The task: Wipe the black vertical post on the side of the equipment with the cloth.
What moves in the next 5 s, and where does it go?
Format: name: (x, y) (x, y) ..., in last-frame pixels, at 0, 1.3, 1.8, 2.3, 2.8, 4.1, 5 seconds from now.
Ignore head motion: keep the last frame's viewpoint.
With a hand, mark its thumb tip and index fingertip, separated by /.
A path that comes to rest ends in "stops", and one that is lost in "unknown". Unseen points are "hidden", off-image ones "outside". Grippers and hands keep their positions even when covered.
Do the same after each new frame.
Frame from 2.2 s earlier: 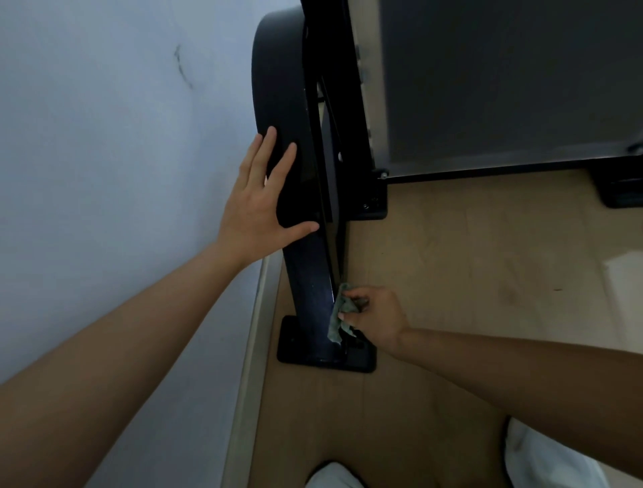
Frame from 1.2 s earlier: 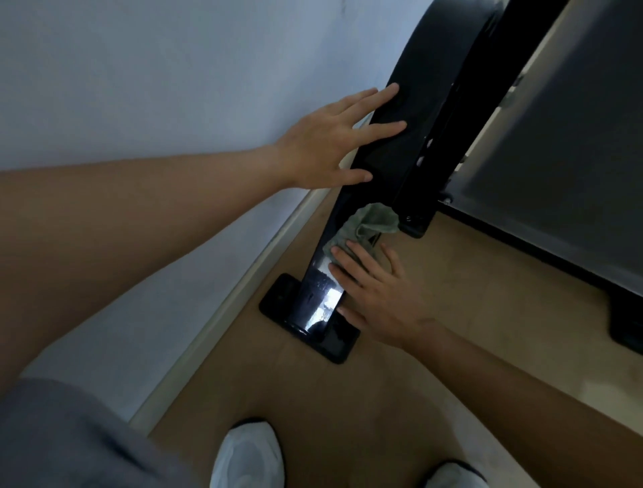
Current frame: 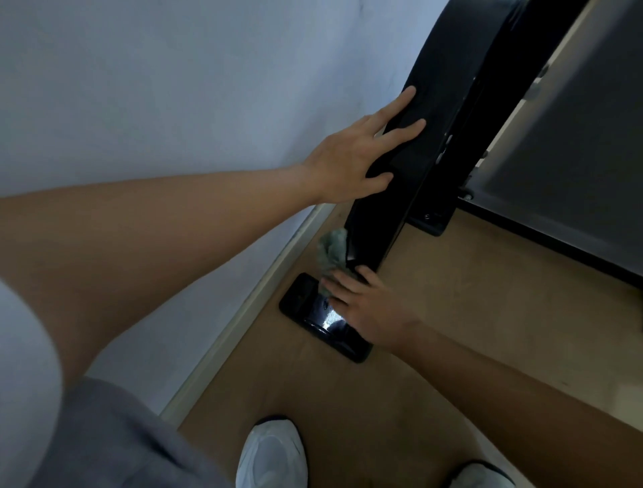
grey-green cleaning cloth: (334, 257) (421, 201) (415, 194) (404, 201) (413, 201) (515, 123) (533, 24)
left hand: (388, 172)/(422, 119) (405, 208)/(416, 129) (402, 208)/(415, 129) (400, 204)/(415, 129) (399, 206)/(416, 131) (517, 128)/(521, 107) (457, 129)/(471, 83)
right hand: (346, 310)/(336, 298) (422, 214)/(419, 196) (409, 216)/(402, 195) (393, 246)/(383, 229) (412, 222)/(399, 208) (510, 125)/(509, 112) (546, 5)/outside

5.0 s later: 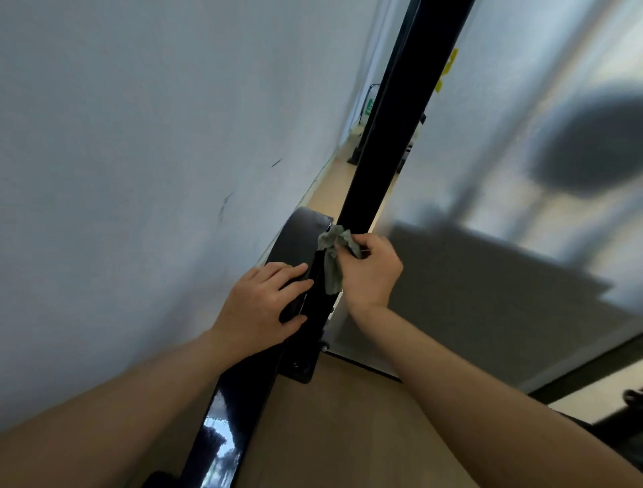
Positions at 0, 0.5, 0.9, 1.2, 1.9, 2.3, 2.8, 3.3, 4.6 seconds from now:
grey-green cleaning cloth: (336, 254) (372, 179) (400, 102) (425, 27) outside outside outside hidden hidden
left hand: (301, 315)/(306, 282) (367, 195)/(357, 142) (384, 84)/(386, 78) outside outside outside outside unknown
right hand: (340, 244)/(344, 242) (376, 165)/(388, 164) (435, 64)/(438, 54) outside outside outside unknown

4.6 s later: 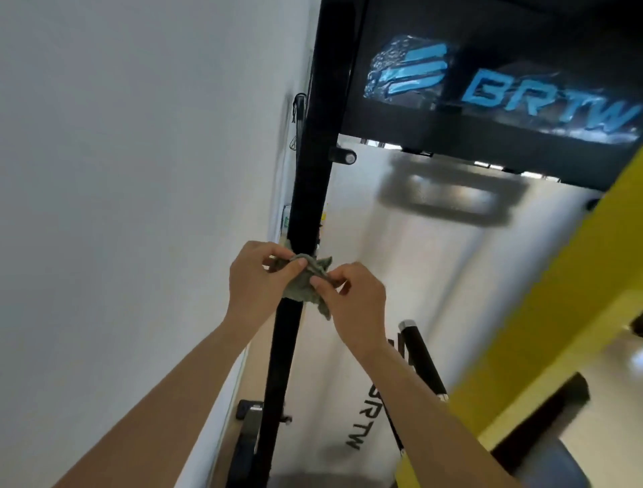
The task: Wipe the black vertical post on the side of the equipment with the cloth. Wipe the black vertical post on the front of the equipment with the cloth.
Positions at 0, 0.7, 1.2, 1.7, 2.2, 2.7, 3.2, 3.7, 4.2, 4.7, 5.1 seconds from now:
grey-green cleaning cloth: (305, 279) outside (512, 430) outside outside outside outside outside outside outside outside
left hand: (303, 260)/(297, 257) (422, 479)/(419, 474) (486, 387)/(488, 386) outside outside outside outside outside outside (637, 161)/outside outside
right hand: (317, 278)/(326, 285) outside (543, 399)/(549, 400) outside outside outside outside outside outside outside outside

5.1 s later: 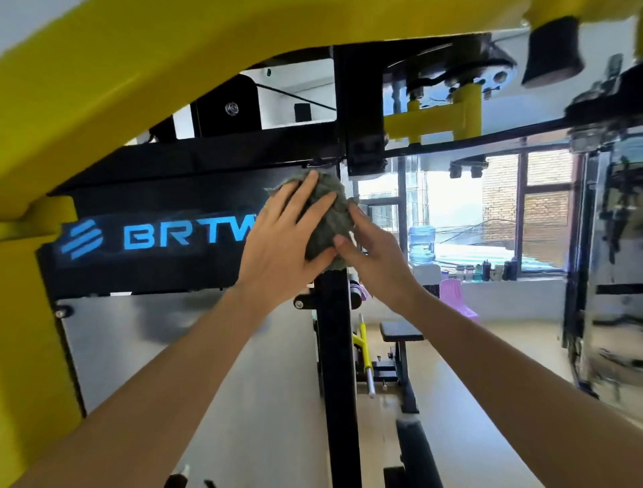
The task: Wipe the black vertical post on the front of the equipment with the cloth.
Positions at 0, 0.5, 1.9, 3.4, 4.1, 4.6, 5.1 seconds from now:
grey-green cleaning cloth: (321, 216) (325, 209) (332, 281) (346, 409) (355, 446) outside outside
left hand: (335, 241)/(325, 194) (342, 243)/(334, 194) (342, 283)/(332, 234) (344, 421)/(338, 388) (334, 454)/(335, 436) outside outside
right hand: (338, 234)/(338, 201) (337, 230)/(340, 200) (339, 276)/(342, 239) (356, 431)/(358, 394) (370, 436)/(356, 406) (365, 481)/(357, 457) outside

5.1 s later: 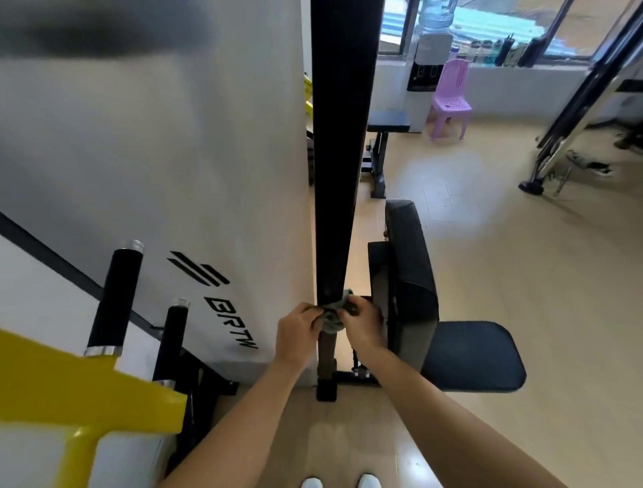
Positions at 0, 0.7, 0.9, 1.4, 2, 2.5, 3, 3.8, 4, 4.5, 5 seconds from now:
grey-green cleaning cloth: (335, 313) (352, 340) (360, 328) (379, 283) (374, 308) (373, 312) (373, 285) (376, 283) (370, 283) (371, 277) (371, 308)
left hand: (320, 320)/(322, 313) (357, 343)/(357, 329) (354, 325)/(351, 315) (369, 287)/(366, 277) (381, 304)/(372, 301) (379, 306)/(372, 306) (376, 290)/(373, 279) (366, 295)/(369, 267) (350, 284)/(364, 270) (343, 280)/(365, 264) (351, 297)/(374, 295)
right hand: (344, 312)/(338, 303) (368, 352)/(358, 334) (387, 338)/(380, 315) (401, 297)/(408, 272) stops

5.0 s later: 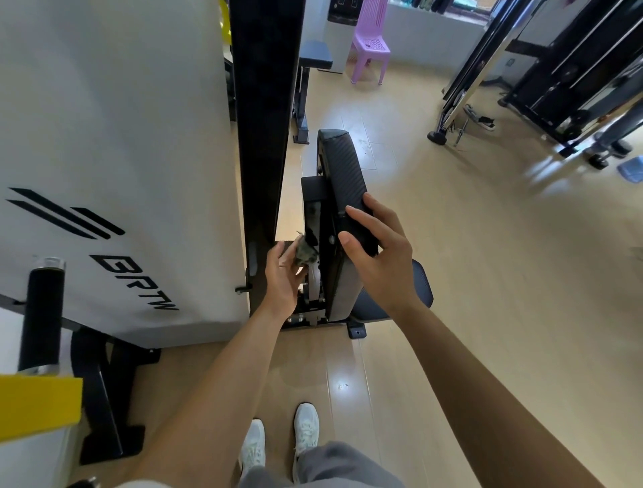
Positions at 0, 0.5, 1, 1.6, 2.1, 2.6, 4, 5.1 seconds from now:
grey-green cleaning cloth: (305, 252) (301, 285) (287, 273) (286, 268) (294, 267) hidden (289, 254) (287, 284)
left hand: (284, 241)/(308, 238) (295, 286)/(299, 275) (272, 276)/(280, 273) (265, 279)/(286, 269) (274, 279)/(293, 272) (262, 278)/(276, 266) (317, 284)/(296, 247) (288, 300)/(291, 284)

